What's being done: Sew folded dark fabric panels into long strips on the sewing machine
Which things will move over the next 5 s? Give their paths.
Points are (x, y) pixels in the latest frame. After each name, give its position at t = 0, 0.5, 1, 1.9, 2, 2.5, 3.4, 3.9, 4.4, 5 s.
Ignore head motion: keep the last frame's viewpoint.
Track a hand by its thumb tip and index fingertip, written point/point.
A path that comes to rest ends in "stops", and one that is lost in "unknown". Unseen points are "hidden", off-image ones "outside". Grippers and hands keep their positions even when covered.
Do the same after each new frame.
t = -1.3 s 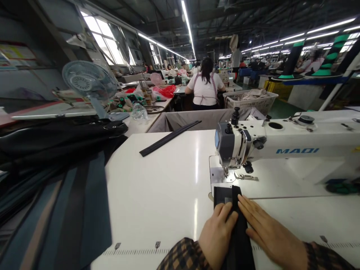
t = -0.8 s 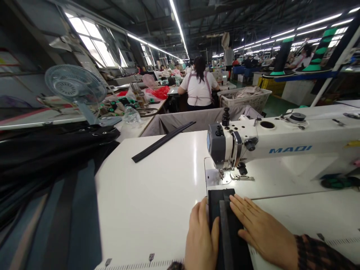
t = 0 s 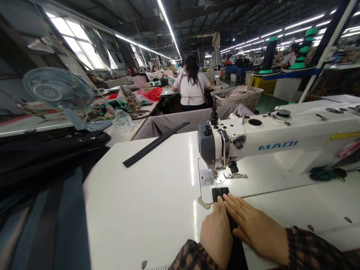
folded dark fabric panel: (232, 229) (229, 216) (229, 211) (229, 217) (229, 220) (239, 265) outside (235, 230) (230, 217) (230, 217)
left hand: (222, 222)/(221, 199) (219, 201)/(218, 186) (220, 196)/(217, 182) (218, 188)/(219, 183) (217, 189)/(218, 182) outside outside (224, 219)/(221, 203) (220, 225)/(220, 201) (222, 222)/(223, 201)
right hand: (238, 228)/(223, 204) (232, 206)/(218, 188) (229, 202)/(217, 184) (226, 196)/(218, 185) (227, 200)/(219, 187) unknown

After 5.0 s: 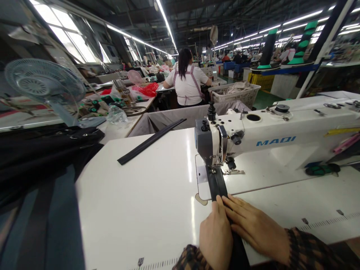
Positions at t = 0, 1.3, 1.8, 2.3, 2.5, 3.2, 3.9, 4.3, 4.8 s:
folded dark fabric panel: (227, 214) (226, 208) (228, 207) (227, 210) (230, 213) (225, 203) (228, 206) (222, 204) (229, 208)
left hand: (219, 218)/(220, 198) (221, 219)/(220, 197) (219, 202)/(218, 185) (219, 225)/(219, 202) (221, 224)/(219, 201) (221, 221)/(221, 198) (219, 195)/(220, 181) (216, 238)/(219, 213) (217, 207)/(216, 190)
right hand: (235, 225)/(221, 207) (238, 234)/(225, 216) (234, 219)/(222, 202) (241, 242)/(228, 221) (247, 233)/(235, 210) (241, 233)/(224, 217) (234, 215)/(221, 197) (233, 224)/(222, 204) (240, 215)/(229, 196)

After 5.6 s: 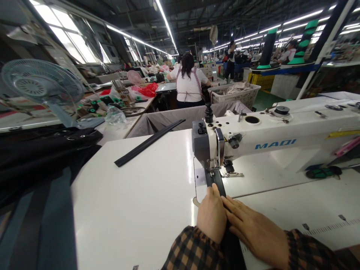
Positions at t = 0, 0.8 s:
folded dark fabric panel: (225, 210) (219, 188)
right hand: (234, 228)/(219, 210) (229, 216)/(216, 196)

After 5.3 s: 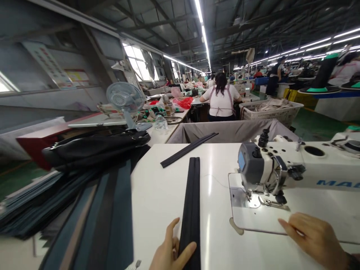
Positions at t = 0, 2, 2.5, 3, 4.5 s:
folded dark fabric panel: (192, 214) (186, 153) stops

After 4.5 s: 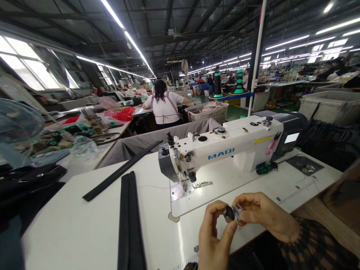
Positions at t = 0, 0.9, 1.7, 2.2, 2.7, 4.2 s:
metal bobbin case: (228, 214) hidden hidden hidden (193, 220) (240, 147)
empty metal bobbin: (238, 215) hidden (263, 176) stops
bobbin wound with dark thread: (221, 130) (221, 130) (215, 128) (213, 98) (196, 215) hidden
right hand: (241, 218)/(233, 211) (223, 137)/(228, 133) (207, 131)/(215, 130) (207, 98)/(211, 109) (191, 245)/(182, 211) (241, 123)/(241, 126)

